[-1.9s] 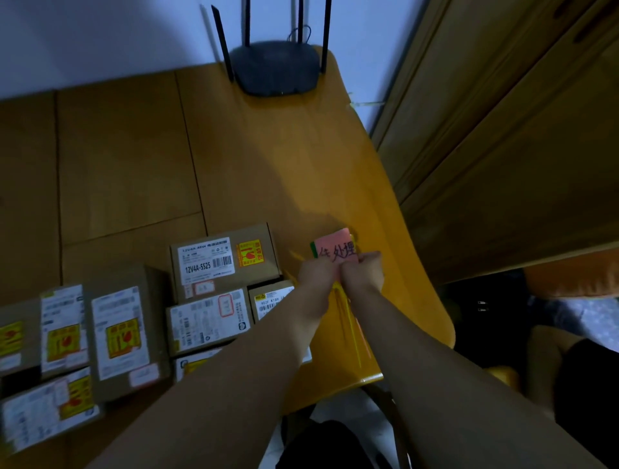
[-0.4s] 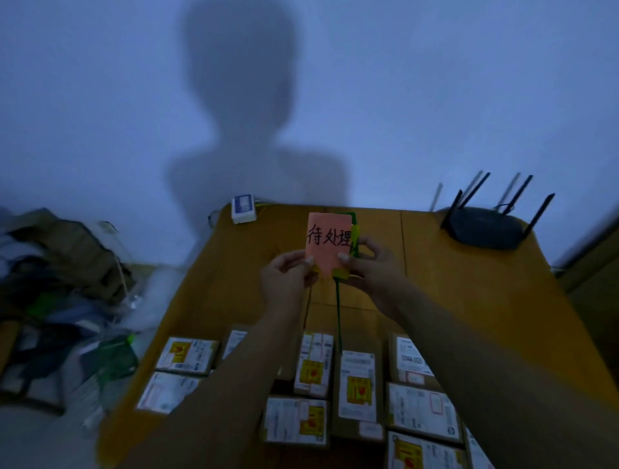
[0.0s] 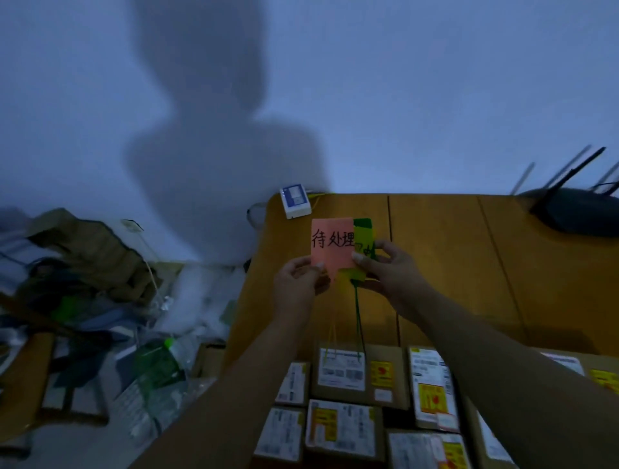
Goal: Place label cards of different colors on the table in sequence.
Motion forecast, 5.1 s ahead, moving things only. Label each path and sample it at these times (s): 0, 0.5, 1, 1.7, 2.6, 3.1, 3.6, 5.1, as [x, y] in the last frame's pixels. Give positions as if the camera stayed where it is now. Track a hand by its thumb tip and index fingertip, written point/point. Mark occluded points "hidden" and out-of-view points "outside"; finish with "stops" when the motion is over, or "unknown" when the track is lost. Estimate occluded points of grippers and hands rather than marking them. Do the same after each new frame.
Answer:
pink label card: [332, 242] [275, 250] stops
yellow label card: [362, 250] [320, 270] [316, 269] [351, 255] [368, 260] stops
green label card: [362, 225] [318, 249] [313, 249] [354, 237] [425, 264] [450, 259] [487, 256] [484, 269]
purple label card: hidden hidden hidden hidden hidden hidden [533, 260] [604, 270]
left hand: [321, 264]/[314, 260] [263, 261]/[263, 256] [272, 274]/[270, 260] [334, 264]/[332, 261] [382, 278]/[375, 268] [435, 267]/[432, 270] [477, 270]/[471, 270] [590, 277]/[581, 274]
right hand: [354, 257]/[358, 250] [318, 270]/[322, 265] [314, 268]/[318, 264] [352, 256]/[357, 252] [429, 269]/[429, 266] [451, 266]/[455, 267] [535, 265]/[533, 265] [612, 281]/outside

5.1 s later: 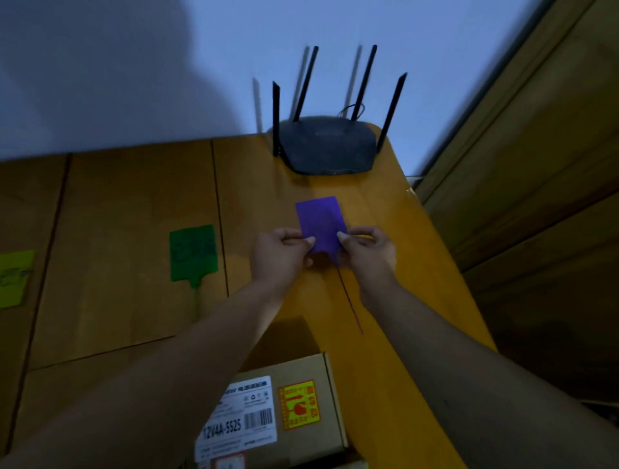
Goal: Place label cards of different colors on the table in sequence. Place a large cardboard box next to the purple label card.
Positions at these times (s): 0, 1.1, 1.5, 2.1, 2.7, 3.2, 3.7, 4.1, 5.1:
purple label card: [321, 225] [338, 232] stops
wide cardboard power adapter box: [269, 414] [269, 414] [262, 413] [209, 372] hidden hidden hidden [414, 318] [429, 285]
left hand: [310, 237]/[303, 234] [264, 327]/[268, 301] outside/[203, 395] [66, 413]/[22, 303] unknown
right hand: [338, 234]/[348, 233] [287, 306]/[297, 298] [289, 399]/[327, 344] [269, 347]/[327, 258] unknown

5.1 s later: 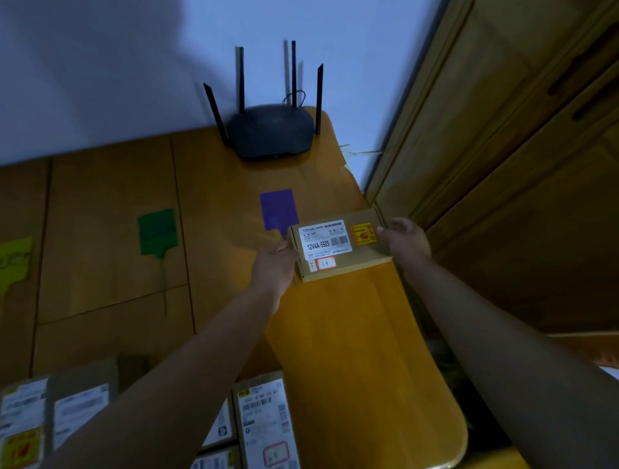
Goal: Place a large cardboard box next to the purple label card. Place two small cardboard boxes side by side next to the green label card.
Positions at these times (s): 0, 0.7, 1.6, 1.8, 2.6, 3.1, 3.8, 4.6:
small box with white label: [219, 422] [219, 422] [212, 402] [214, 396] [178, 370] [0, 425] outside [46, 364]
small box with white label: [265, 424] [265, 424] [269, 421] [270, 418] [262, 336] [109, 365] [75, 384] [113, 326]
left hand: [296, 251]/[301, 242] [81, 355]/[96, 332] [199, 458]/[182, 381] [206, 452]/[189, 373] [139, 431]/[160, 358] outside outside outside
right hand: [378, 227]/[390, 220] [124, 343]/[132, 334] [242, 434]/[286, 386] [246, 430]/[280, 398] [236, 350]/[259, 318] [79, 393]/[99, 330] [19, 438]/[61, 391] [42, 383]/[90, 342]

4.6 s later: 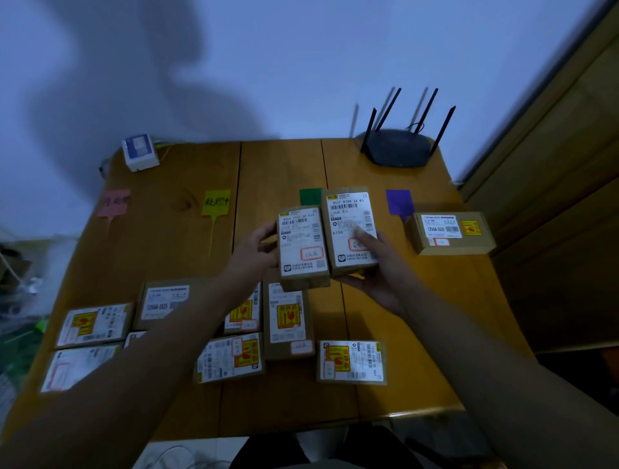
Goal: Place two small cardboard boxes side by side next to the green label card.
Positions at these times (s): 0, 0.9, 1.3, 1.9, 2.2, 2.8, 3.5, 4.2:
small box with white label: [303, 246] [325, 232] [396, 253] [409, 256] [402, 249] [335, 213] [346, 226] [340, 234]
small box with white label: [350, 230] [372, 237] [430, 265] [439, 281] [447, 279] [452, 276] stops
left hand: [287, 258]/[284, 220] [309, 235]/[307, 212] [378, 256]/[372, 239] [392, 259]/[380, 246] [386, 252]/[371, 239] [310, 219]/[308, 210] [333, 232]/[337, 229] [289, 258]/[287, 244]
right hand: [353, 234]/[350, 231] [372, 241]/[378, 234] [444, 264]/[442, 267] [455, 276]/[454, 282] [445, 253]/[456, 244] [354, 216]/[357, 208] [356, 229]/[353, 227] [326, 270]/[324, 263]

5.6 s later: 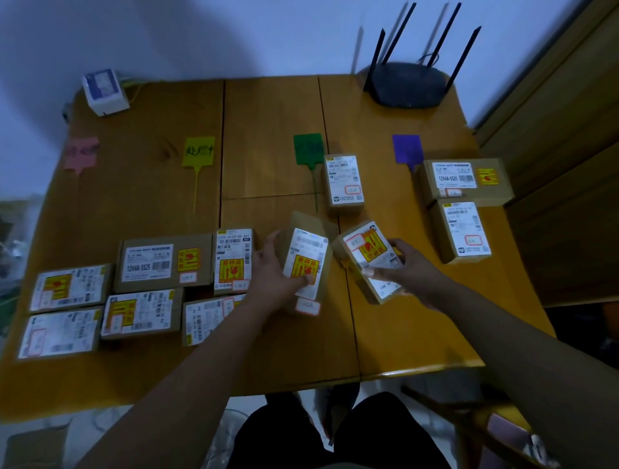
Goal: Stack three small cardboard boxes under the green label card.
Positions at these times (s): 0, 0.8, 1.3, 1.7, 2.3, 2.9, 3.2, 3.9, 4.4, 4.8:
long cardboard box with fragile sticker: [305, 264] [216, 148] [207, 138] [217, 150] [253, 218] [322, 187] [333, 172] [322, 181] [325, 183] [342, 255]
small box with fragile sticker: [370, 261] [357, 153] [317, 156] [317, 169] [323, 232] [406, 185] [395, 178] [380, 182] stops
left hand: [311, 279]/[277, 231] [227, 173]/[219, 158] [209, 165]/[206, 140] [222, 170]/[213, 144] [255, 231]/[248, 217] [324, 198]/[299, 184] [338, 181]/[302, 171] [326, 193]/[303, 182] [292, 174]/[301, 179] [323, 248]/[317, 242]
right hand: [365, 273]/[372, 247] [381, 149]/[418, 72] [302, 95]/[304, 103] [305, 99]/[306, 103] [324, 232]/[343, 197] [413, 173]/[415, 175] [403, 165]/[401, 167] [383, 159]/[396, 150] [348, 162]/[350, 146] [357, 237]/[352, 233]

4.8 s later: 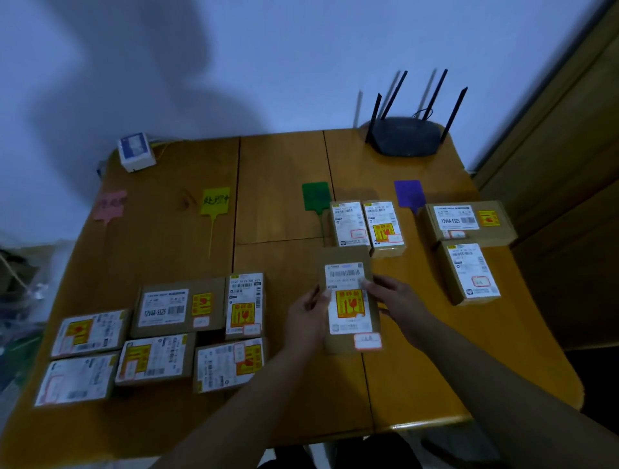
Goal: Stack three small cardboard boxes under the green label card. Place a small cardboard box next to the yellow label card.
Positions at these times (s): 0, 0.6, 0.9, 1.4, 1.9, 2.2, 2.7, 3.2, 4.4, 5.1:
long cardboard box with fragile sticker: [349, 299] [365, 291] [356, 293] stops
wide cardboard power adapter box: [179, 307] [179, 307] [179, 307] [181, 307] [187, 303] [178, 273] [114, 208] [121, 212] [141, 282] [142, 183]
small box with fragile sticker: [245, 305] [245, 305] [245, 305] [247, 304] [247, 299] [245, 266] [203, 188] [199, 187] [220, 227] [149, 237]
left hand: [330, 293]/[325, 286] [347, 286]/[335, 282] [313, 274]/[305, 265] [173, 296]/[159, 273] [170, 313]/[154, 267] [141, 266]/[136, 246] [55, 200]/[69, 193] [62, 208]/[79, 200] [88, 278]/[98, 271] [66, 174]/[90, 171]
right hand: [362, 282]/[358, 277] [374, 276]/[373, 274] [362, 252]/[373, 234] [228, 307]/[268, 280] [224, 308]/[262, 284] [223, 276]/[272, 245] [215, 193]/[233, 169] [216, 192]/[232, 167] [230, 227]/[237, 224] [188, 171]/[192, 162]

